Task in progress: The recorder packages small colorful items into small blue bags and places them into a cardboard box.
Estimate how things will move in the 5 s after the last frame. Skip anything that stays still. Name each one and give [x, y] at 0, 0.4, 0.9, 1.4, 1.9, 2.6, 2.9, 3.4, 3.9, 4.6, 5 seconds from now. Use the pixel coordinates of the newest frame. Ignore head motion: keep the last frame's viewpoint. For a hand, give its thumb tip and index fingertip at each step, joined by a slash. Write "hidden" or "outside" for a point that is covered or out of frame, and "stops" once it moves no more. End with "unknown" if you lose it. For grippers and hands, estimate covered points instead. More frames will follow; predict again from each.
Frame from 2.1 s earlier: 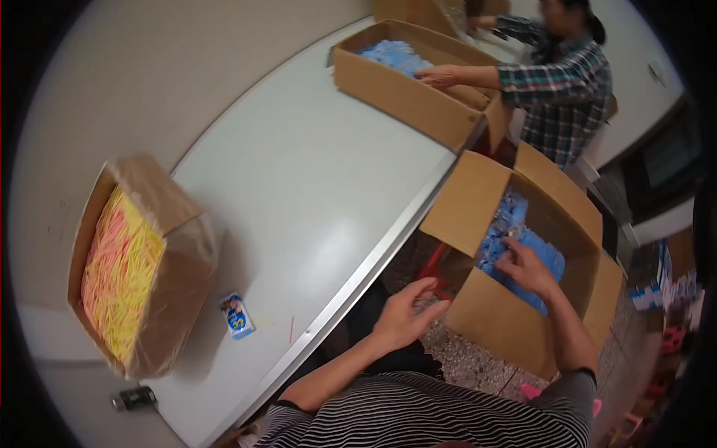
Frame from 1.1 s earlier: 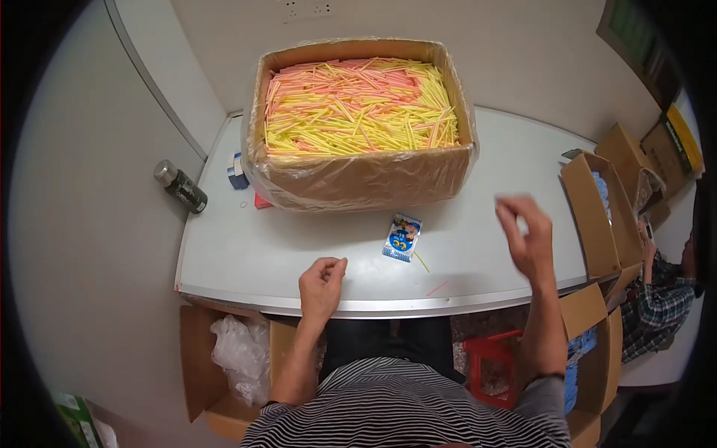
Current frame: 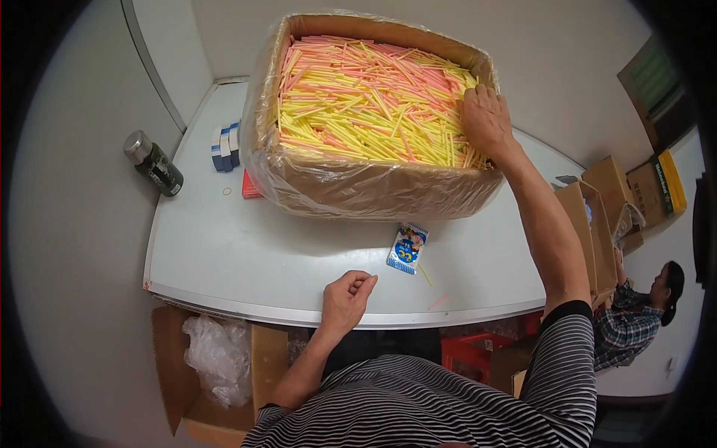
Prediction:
bunch of yellow candy sticks: [472, 92] [528, 86] [423, 302] [418, 296] [471, 246] [468, 245] [474, 250] hidden hidden [470, 259] [469, 267]
single yellow candy stick: hidden hidden hidden hidden hidden [411, 243] [411, 243] [411, 237] [444, 254] [452, 261] [452, 261]
left hand: [374, 280]/[372, 281] [373, 279]/[371, 280] [412, 273]/[417, 274] [408, 274]/[411, 280] [410, 235]/[403, 238] [392, 260]/[380, 249] [394, 243]/[378, 242] [396, 250]/[381, 247] [395, 251]/[382, 246] [394, 242]/[376, 247] [376, 239]/[368, 242]
right hand: [468, 102]/[468, 98] [519, 83]/[510, 92] [418, 293]/[406, 304] [412, 284]/[403, 294] [471, 238]/[459, 239] [467, 238]/[462, 235] [477, 240]/[469, 238] [407, 244]/[413, 241] [447, 259]/[451, 258] [461, 252]/[460, 267] [476, 243]/[469, 252]

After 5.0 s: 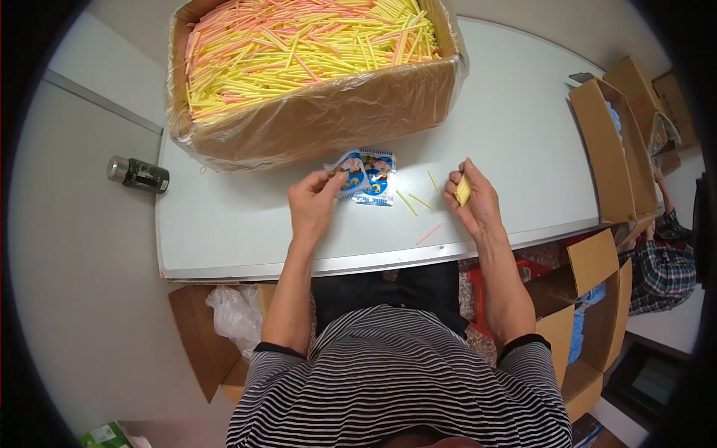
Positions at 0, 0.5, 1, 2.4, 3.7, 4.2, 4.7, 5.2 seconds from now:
small blue printed bag: [351, 175] [389, 213] [410, 230] [409, 233] [493, 176] [499, 190] stops
small blue printed bag: [379, 179] [379, 179] [379, 179] [379, 179] [379, 179] [370, 175] [352, 177] [344, 174]
bunch of yellow candy sticks: [463, 189] [450, 184] [442, 181] [435, 191] hidden hidden hidden hidden
left hand: [340, 174]/[337, 180] [383, 204]/[384, 213] [405, 222]/[407, 225] [405, 221]/[408, 220] [363, 173]/[344, 168] [372, 176]/[357, 176] [358, 174]/[352, 170] [359, 177]/[355, 174]
right hand: [467, 159]/[459, 170] [463, 157]/[449, 163] [469, 152]/[444, 156] [447, 170]/[431, 179] [496, 180]/[500, 169] [501, 188]/[507, 185] [433, 21]/[438, 15] [409, 9]/[414, 8]

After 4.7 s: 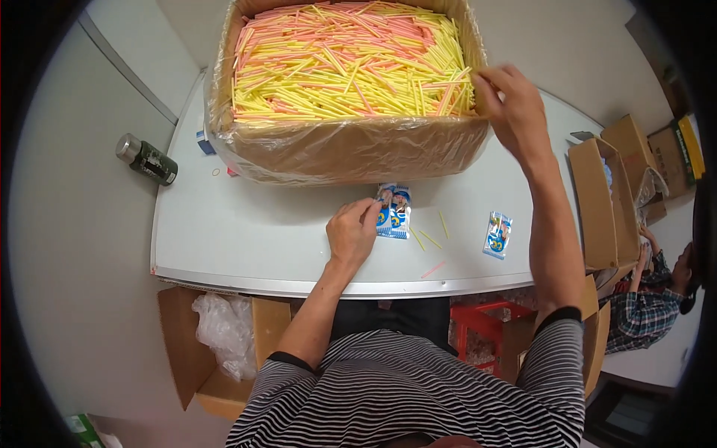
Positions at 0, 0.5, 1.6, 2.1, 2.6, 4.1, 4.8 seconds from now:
small blue printed bag: [384, 209] [386, 208] [425, 220] [387, 210] [418, 244] [423, 259] [473, 231]
bunch of yellow candy sticks: hidden hidden [430, 278] [484, 209] [481, 215] [445, 234] hidden
left hand: [377, 206]/[371, 201] [380, 209]/[375, 206] [416, 208]/[425, 211] [374, 202]/[381, 200] [413, 240]/[415, 242] [419, 252]/[420, 245] [398, 208]/[379, 207]
right hand: [479, 81]/[482, 74] [452, 60]/[455, 59] [426, 258]/[415, 273] [476, 203]/[468, 201] [492, 204]/[478, 201] [455, 217]/[437, 226] [472, 223]/[468, 224]

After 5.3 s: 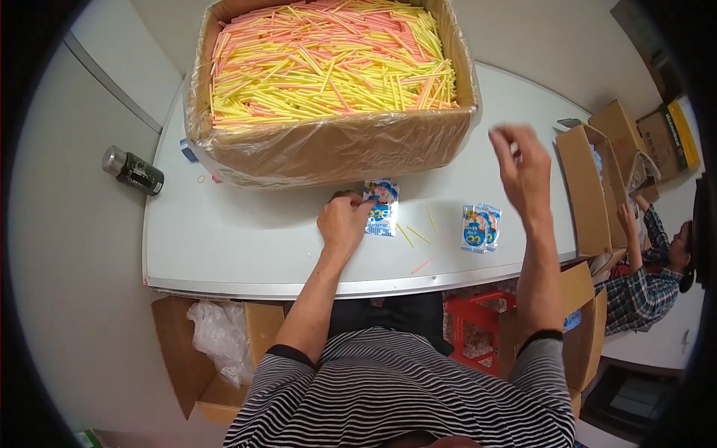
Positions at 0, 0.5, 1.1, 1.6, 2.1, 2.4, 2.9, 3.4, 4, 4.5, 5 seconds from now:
small blue printed bag: [380, 206] [364, 205] [352, 202] [340, 206] [360, 203] [398, 216] [398, 223] [401, 232] [406, 244] [407, 257] [406, 248]
bunch of yellow candy sticks: hidden hidden hidden [431, 13] [494, 152] [466, 197] [456, 200] [449, 204] [449, 211] [436, 252] [430, 250]
left hand: [370, 203]/[359, 207] [368, 209]/[364, 212] [375, 215]/[372, 213] [361, 208]/[361, 215] [367, 203]/[370, 205] [386, 219]/[388, 219] [388, 223]/[390, 223] [391, 230]/[392, 234] [395, 238]/[399, 241] [405, 253]/[408, 255] [399, 246]/[405, 239]
right hand: [494, 137]/[497, 131] [438, 36]/[441, 36] [432, 38]/[437, 38] [420, 10]/[443, 25] [497, 148]/[489, 148] [470, 194]/[464, 193] [458, 197]/[454, 194] [449, 202]/[451, 197] [447, 209]/[453, 201] [425, 255]/[431, 245] [421, 256]/[425, 245]

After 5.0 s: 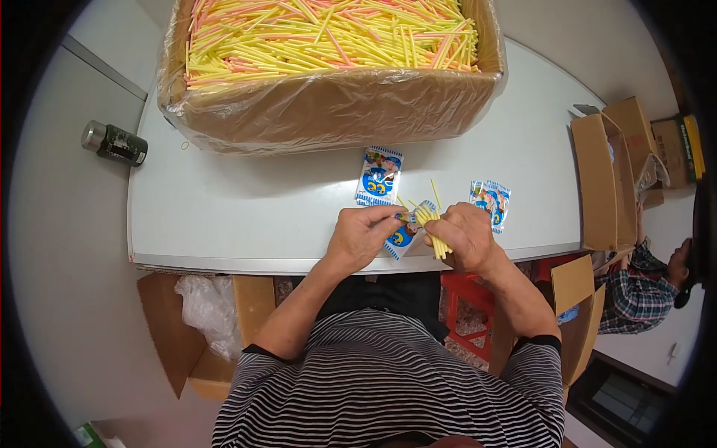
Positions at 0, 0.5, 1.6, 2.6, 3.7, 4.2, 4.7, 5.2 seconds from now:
small blue printed bag: [408, 231] [405, 217] [403, 206] [409, 212] [404, 216] [449, 210] [486, 205] [489, 207]
bunch of yellow candy sticks: [434, 231] [431, 208] [415, 166] [419, 176] hidden hidden hidden hidden
left hand: [399, 222]/[405, 214] [391, 213]/[394, 200] [407, 192]/[410, 185] [415, 199]/[419, 193] [410, 198]/[413, 197] [426, 206]/[426, 186] [375, 178]/[351, 171] [364, 171]/[355, 171]
right hand: [422, 236]/[429, 226] [424, 212]/[432, 198] [413, 163]/[407, 166] [410, 167]/[399, 165] [410, 179]/[397, 168] [436, 208]/[438, 198] [494, 192]/[495, 199] [525, 111]/[525, 105]

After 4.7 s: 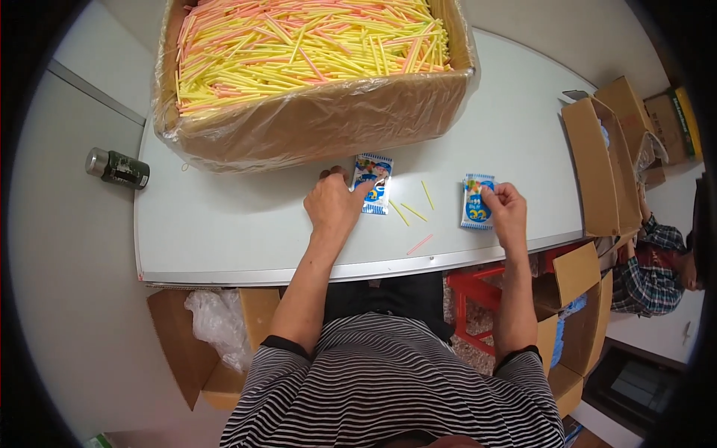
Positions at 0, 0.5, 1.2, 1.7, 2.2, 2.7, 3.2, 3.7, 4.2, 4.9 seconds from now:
small blue printed bag: [373, 184] [364, 182] [354, 184] [354, 184] [351, 187] [434, 208] [359, 182] [389, 203] [384, 207] [402, 222]
bunch of yellow candy sticks: hidden hidden hidden hidden outside [411, 248] [438, 168] [453, 168] [438, 170] [426, 187]
left hand: [366, 185]/[343, 181] [355, 180]/[348, 181] [351, 185]/[349, 185] [350, 187]/[348, 187] [347, 193]/[346, 192] [421, 199]/[428, 199] [351, 176]/[358, 172] [386, 200]/[388, 201] [385, 203]/[388, 211] [398, 217]/[401, 218]
right hand: [486, 188]/[488, 195] [501, 103]/[501, 97] [399, 43]/[409, 36] [372, 52]/[385, 46] outside [411, 216]/[396, 228] [434, 167]/[429, 167] [466, 155]/[452, 150] [452, 156]/[437, 150] [432, 171]/[416, 175]

